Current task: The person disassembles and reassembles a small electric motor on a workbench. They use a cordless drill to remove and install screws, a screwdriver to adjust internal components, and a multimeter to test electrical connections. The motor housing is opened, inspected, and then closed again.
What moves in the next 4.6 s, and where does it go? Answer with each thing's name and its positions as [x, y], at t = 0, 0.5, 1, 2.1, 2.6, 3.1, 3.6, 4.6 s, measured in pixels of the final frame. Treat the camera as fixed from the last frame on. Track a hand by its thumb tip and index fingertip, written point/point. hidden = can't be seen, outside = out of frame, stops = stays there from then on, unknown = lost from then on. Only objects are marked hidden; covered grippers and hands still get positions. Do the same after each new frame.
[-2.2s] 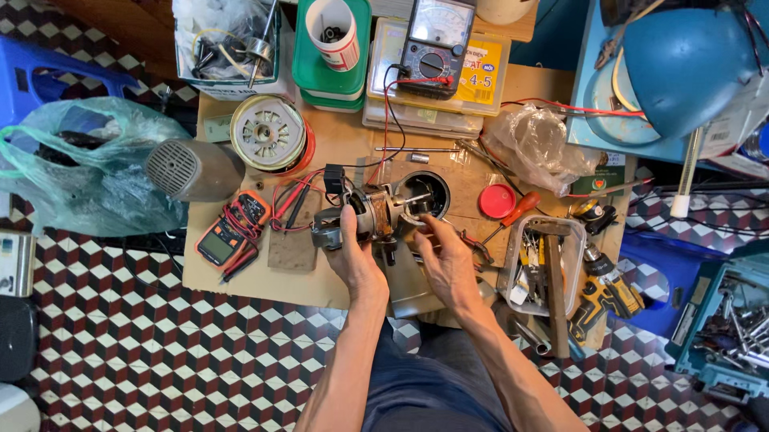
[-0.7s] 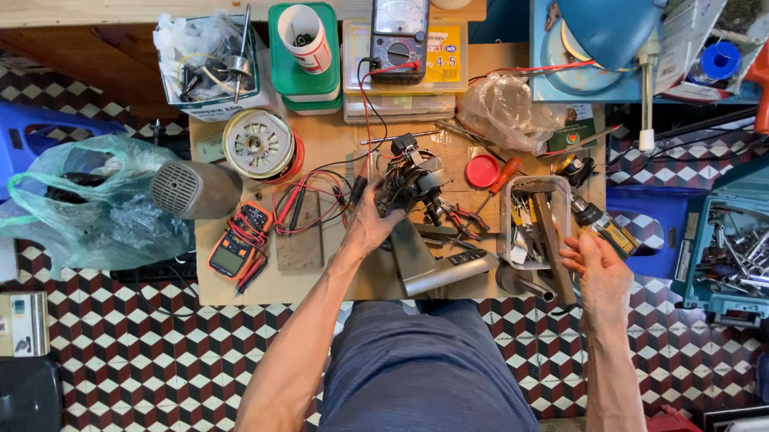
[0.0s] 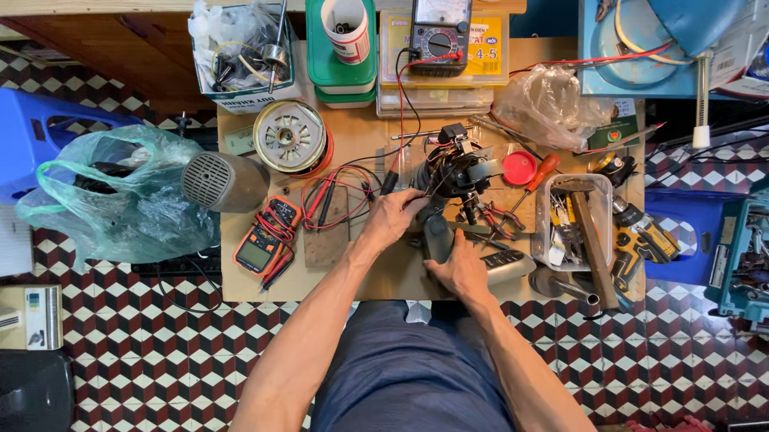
small fan motor on a gray stand: [447, 182] [450, 180] [430, 175] [511, 182] [505, 176] [505, 176] [483, 188] [475, 184]
yellow and black cordless drill: [643, 240] [643, 240] [643, 240] [643, 241] [654, 235] outside [630, 227] [623, 211]
left hand: [424, 199]/[424, 192] [425, 196]/[426, 190] [415, 201]/[413, 195] [420, 192]/[406, 177] [426, 214]/[418, 208] [492, 215]/[466, 166] [498, 177]/[473, 135] [501, 184]/[471, 137]
right hand: [427, 264]/[459, 231] [406, 266]/[431, 252] [344, 240]/[350, 248] [634, 246]/[640, 253] [626, 249]/[633, 248] [765, 293]/[763, 277] [609, 252]/[613, 231] [602, 244]/[607, 212]

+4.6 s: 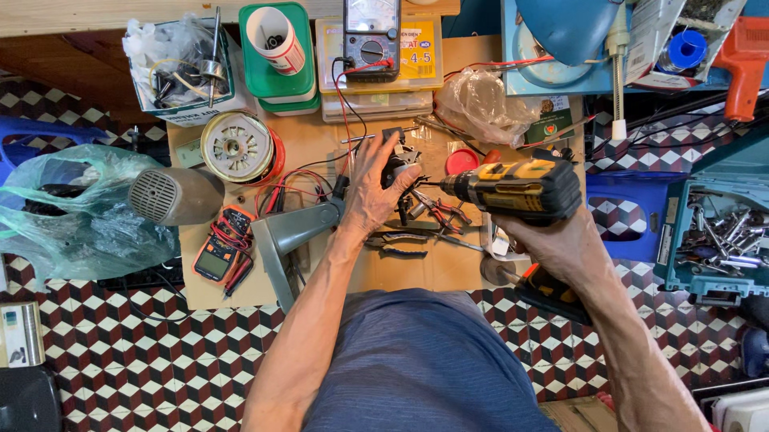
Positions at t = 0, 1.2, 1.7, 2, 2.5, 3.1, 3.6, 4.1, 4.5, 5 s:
small fan motor on a gray stand: [392, 175] [382, 169] [382, 171] [382, 172] [377, 188] stops
yellow and black cordless drill: [523, 192] [500, 162] [500, 165] [497, 165] [482, 168] [488, 172] [495, 173] [530, 201] [470, 156] [449, 143]
left hand: [418, 174]/[390, 131] [409, 172]/[371, 136] unknown
right hand: [495, 222]/[501, 193] [489, 205]/[486, 154] [490, 204]/[485, 150] [485, 204]/[483, 149] [473, 204]/[466, 180] [491, 206]/[508, 204] [487, 210]/[502, 201] [536, 242]/[539, 216] [485, 198]/[486, 183] [463, 184]/[462, 165]

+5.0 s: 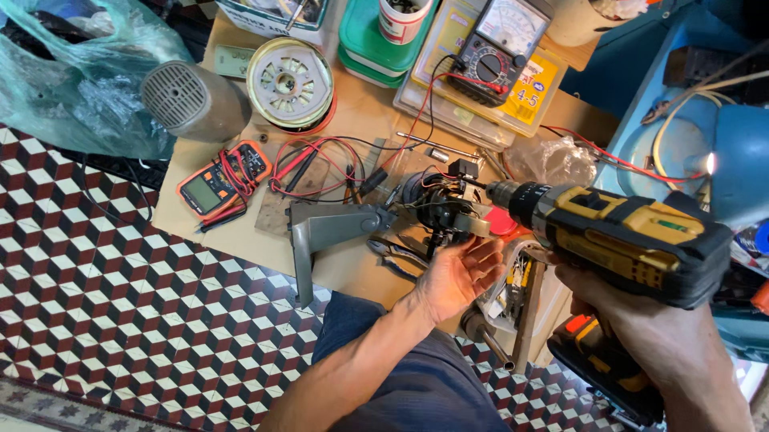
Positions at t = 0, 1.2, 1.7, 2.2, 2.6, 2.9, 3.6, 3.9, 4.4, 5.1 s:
small fan motor on a gray stand: [437, 209] [437, 209] [437, 196] [456, 207] [458, 208] [456, 208] stops
yellow and black cordless drill: [625, 242] [672, 309] [594, 239] [594, 236] [595, 232] [590, 228] [583, 216] [580, 203] [576, 194] [572, 186]
left hand: [469, 237]/[490, 240] [488, 224]/[489, 230] [457, 221]/[422, 166] [470, 240]/[455, 177] [465, 232]/[452, 188] [463, 230]/[451, 188] [462, 230]/[450, 193] [461, 229]/[451, 190] [460, 227]/[448, 183] [448, 178]/[458, 173]
right hand: [563, 265]/[568, 243] [608, 316]/[608, 297] [545, 265]/[548, 249] [542, 258]/[546, 245] [547, 259]/[549, 245] [540, 253]/[547, 245] [535, 241]/[539, 223] [532, 233]/[542, 235] [529, 231]/[535, 222] [517, 216]/[528, 209]

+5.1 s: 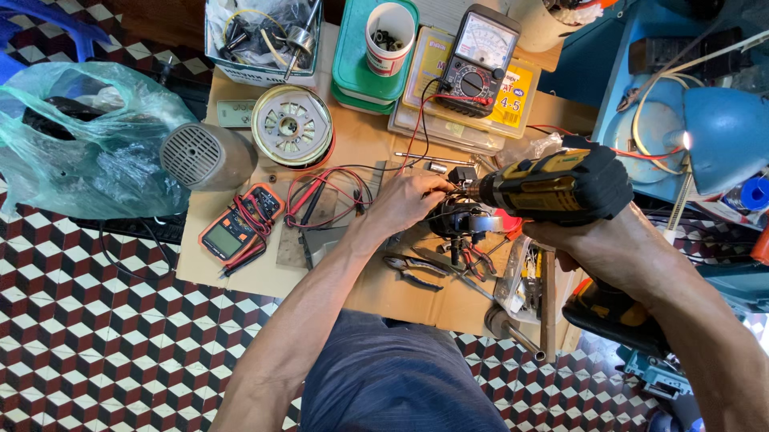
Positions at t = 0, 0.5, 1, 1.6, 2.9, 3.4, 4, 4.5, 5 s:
small fan motor on a gray stand: [447, 220] [448, 219] [448, 218] [443, 219] [440, 219] [442, 213] [447, 199] stops
yellow and black cordless drill: [559, 188] [559, 189] [558, 187] [551, 196] [653, 331] [573, 320] [570, 323] [532, 338] [515, 340]
left hand: [440, 193]/[449, 186] [439, 195]/[448, 188] [433, 192]/[444, 188] [434, 194]/[438, 195] [435, 197]/[443, 191] [428, 189]/[438, 184] [435, 184]/[445, 177] [522, 293]/[516, 284] [516, 280]/[519, 282]
right hand: [515, 223]/[523, 214] [518, 230]/[525, 214] [518, 226]/[523, 203] [508, 232]/[515, 202] [618, 336]/[620, 318] [558, 319]/[555, 308] [543, 327]/[540, 315] [502, 345]/[525, 328] [491, 332]/[541, 318]

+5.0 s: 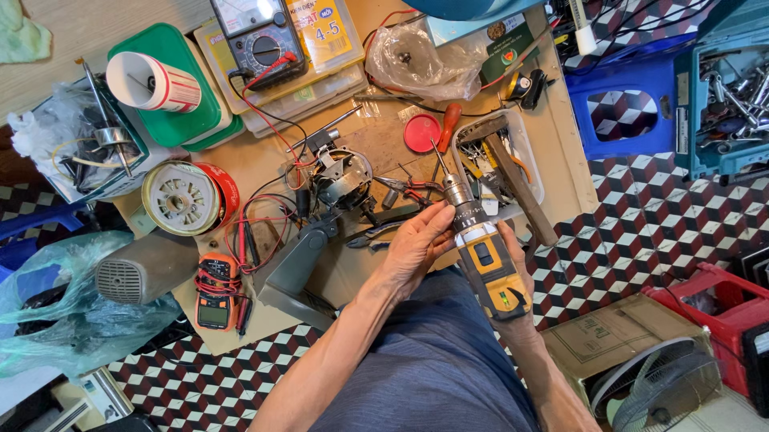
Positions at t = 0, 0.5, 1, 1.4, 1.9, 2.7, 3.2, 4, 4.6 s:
yellow and black cordless drill: [489, 264] [489, 266] [487, 266] [489, 267] [479, 268] [484, 271] [486, 276] [486, 278] [506, 285]
left hand: [445, 211]/[461, 203] [444, 213]/[460, 205] [451, 213]/[469, 211] [453, 213]/[471, 215] [451, 215]/[465, 212] [452, 216]/[471, 205] [452, 216]/[472, 204] [448, 217]/[475, 211] [425, 246]/[424, 216]
right hand: [465, 268]/[502, 227] [459, 269]/[500, 230] [458, 271]/[498, 233] [463, 269]/[499, 231] [463, 271]/[483, 237] [457, 271]/[492, 234] [456, 268]/[494, 236] [459, 272]/[478, 245] [476, 292]/[499, 241]

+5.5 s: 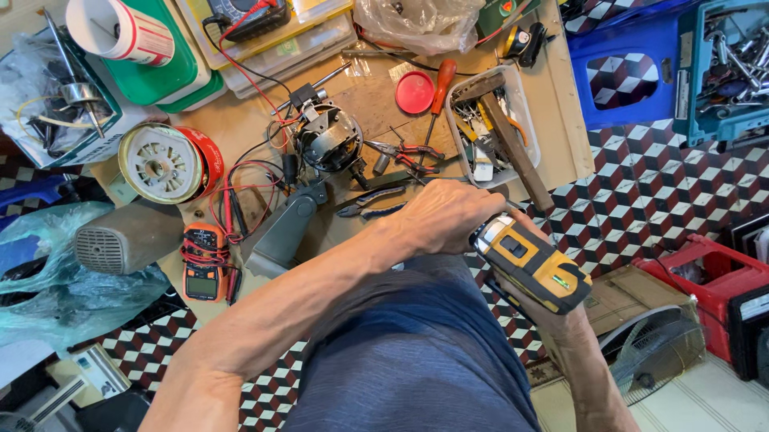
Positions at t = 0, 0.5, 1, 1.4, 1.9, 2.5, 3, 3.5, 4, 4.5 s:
small fan motor on a gray stand: [326, 144] [326, 144] [326, 144] [331, 158] [342, 152] [331, 153] [330, 154] [326, 158] [314, 164] [295, 176]
yellow and black cordless drill: [529, 260] [526, 256] [536, 204] [517, 173] [547, 155] [537, 135] [514, 141] [468, 172] stops
left hand: [479, 234]/[490, 211] [475, 233]/[493, 199] [288, 204]/[281, 196] [282, 158]/[278, 150] [298, 150]/[300, 136] [294, 155]/[292, 143] [291, 150]/[290, 140] [299, 151]/[292, 142] [219, 150]/[210, 137] [390, 206]/[375, 187]
right hand: [493, 265]/[512, 215] [494, 263]/[512, 226] [490, 208]/[494, 186] [498, 178]/[508, 149] [530, 155]/[536, 135] [521, 142]/[518, 137] [494, 156]/[514, 153] [317, 172]/[331, 125] [310, 176]/[319, 101] [399, 146]/[395, 140]

